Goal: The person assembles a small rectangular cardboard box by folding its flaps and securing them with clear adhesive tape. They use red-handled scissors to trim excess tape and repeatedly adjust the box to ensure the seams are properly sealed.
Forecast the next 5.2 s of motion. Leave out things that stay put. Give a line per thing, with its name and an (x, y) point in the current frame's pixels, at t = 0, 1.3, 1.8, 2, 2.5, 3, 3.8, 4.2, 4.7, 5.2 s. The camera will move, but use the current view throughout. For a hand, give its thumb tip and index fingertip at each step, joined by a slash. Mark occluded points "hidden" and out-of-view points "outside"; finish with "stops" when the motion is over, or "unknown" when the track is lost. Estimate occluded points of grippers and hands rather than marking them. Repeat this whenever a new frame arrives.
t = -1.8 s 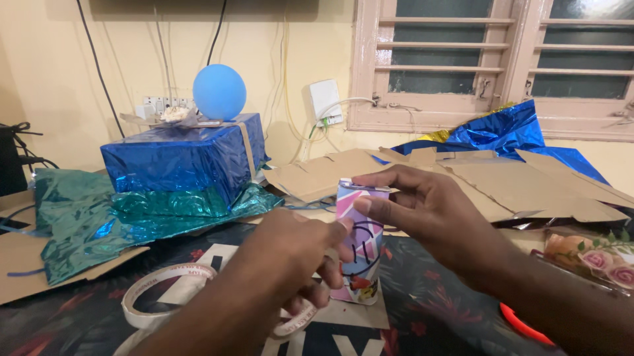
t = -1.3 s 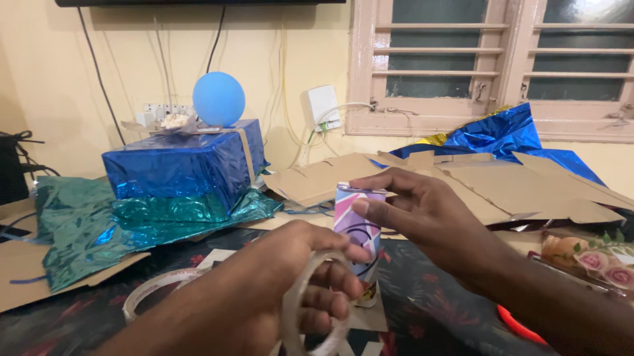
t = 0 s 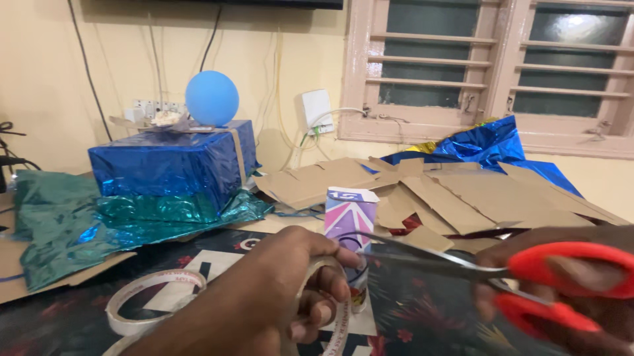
small pink and purple cardboard box with smiley face: (349, 247) (349, 247) (346, 227) (350, 235) (355, 234) (359, 236) (358, 203) (358, 203) (358, 200) (359, 198)
thin roll of clear tape: (325, 309) (257, 300) (286, 278) (291, 274) (291, 278) (292, 289) (422, 259) (379, 274) (392, 249) (378, 267)
red-handled scissors: (500, 278) (422, 332) stops
left hand: (336, 252)/(355, 270) (287, 227)/(292, 250) (338, 224)/(320, 247) (343, 228)/(335, 249) (334, 227)/(335, 241) (346, 219)/(349, 261) (432, 243)/(439, 277) (384, 205)/(409, 270) (387, 182)/(406, 214) (380, 215)/(392, 236)
right hand: (528, 271)/(487, 280) (408, 245)/(407, 222) (356, 203)/(340, 171) (354, 207)/(340, 183) (352, 213)/(353, 189) (358, 184)/(351, 183) (409, 121)/(407, 141) (387, 123)/(388, 141) (360, 158)/(365, 162) (364, 177)/(359, 183)

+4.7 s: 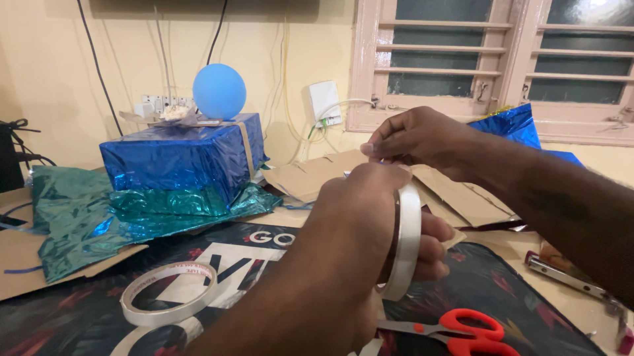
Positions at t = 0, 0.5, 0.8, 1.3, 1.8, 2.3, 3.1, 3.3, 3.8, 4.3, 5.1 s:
small pink and purple cardboard box with smiley face: (366, 192) (366, 190) (367, 192) (365, 192) (365, 193) (369, 193) (369, 193) (369, 193) (369, 193) (369, 223) (372, 231)
thin roll of clear tape: (401, 242) (387, 261) (381, 262) (377, 259) (376, 261) (377, 259) (376, 268) (376, 267) (343, 278) (336, 279) (316, 221)
red-handled scissors: (432, 330) (432, 330) (432, 330) (432, 330) (432, 330) (443, 329) (471, 231) (451, 223) (432, 295) (426, 307) (426, 307)
left hand: (396, 173)/(416, 206) (388, 207)/(401, 230) (386, 205)/(396, 229) (383, 206)/(393, 226) (383, 202)/(391, 225) (383, 206)/(391, 232) (390, 211)/(401, 235) (384, 217)/(395, 234) (355, 218)/(370, 235) (345, 217)/(364, 238) (375, 198)/(360, 198)
right hand: (368, 149)/(373, 153) (372, 169)/(367, 175) (369, 176)/(367, 183) (378, 165)/(369, 144) (374, 195)/(379, 158) (501, 353)/(473, 325) (495, 205)/(478, 219) (476, 202)/(455, 219) (476, 296)/(443, 294) (375, 199)/(368, 170) (381, 226)/(390, 167)

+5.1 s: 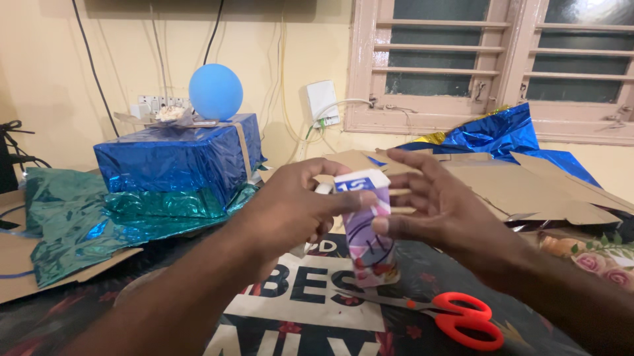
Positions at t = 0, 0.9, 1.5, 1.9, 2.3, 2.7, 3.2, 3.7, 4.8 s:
thin roll of clear tape: (312, 220) (282, 248) (299, 224) (309, 210) (304, 245) (307, 261) (290, 267) stops
red-handled scissors: (424, 307) (424, 307) (430, 306) (492, 321) stops
small square cardboard piece: (436, 231) (436, 231) (436, 231) (435, 232) (434, 174) (404, 147) (371, 168) (370, 174) (391, 176)
left hand: (372, 196)/(357, 197) (331, 220)/(319, 197) (367, 227)/(337, 191) (314, 222)/(312, 192) (307, 254)/(311, 227) (323, 268)/(313, 248) (349, 178)/(341, 161) (365, 187)/(362, 172) (362, 187)/(375, 181)
right hand: (378, 225)/(386, 165) (366, 223)/(374, 166) (443, 324)/(453, 305) (457, 233)/(476, 225) (457, 190)/(458, 194) (431, 165)/(426, 157) (398, 179)/(405, 148) (400, 181)/(405, 147) (479, 219)/(474, 210)

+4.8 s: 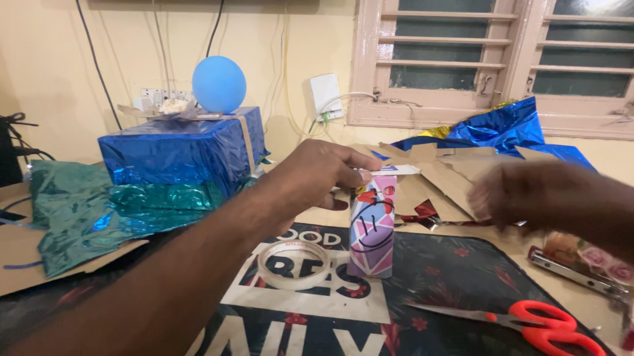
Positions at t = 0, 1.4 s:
red-handled scissors: (503, 319) (550, 310)
small square cardboard piece: (393, 170) (396, 153)
left hand: (362, 182)/(376, 175) (384, 159)/(364, 128)
right hand: (480, 214)/(475, 206) (537, 299)/(514, 296)

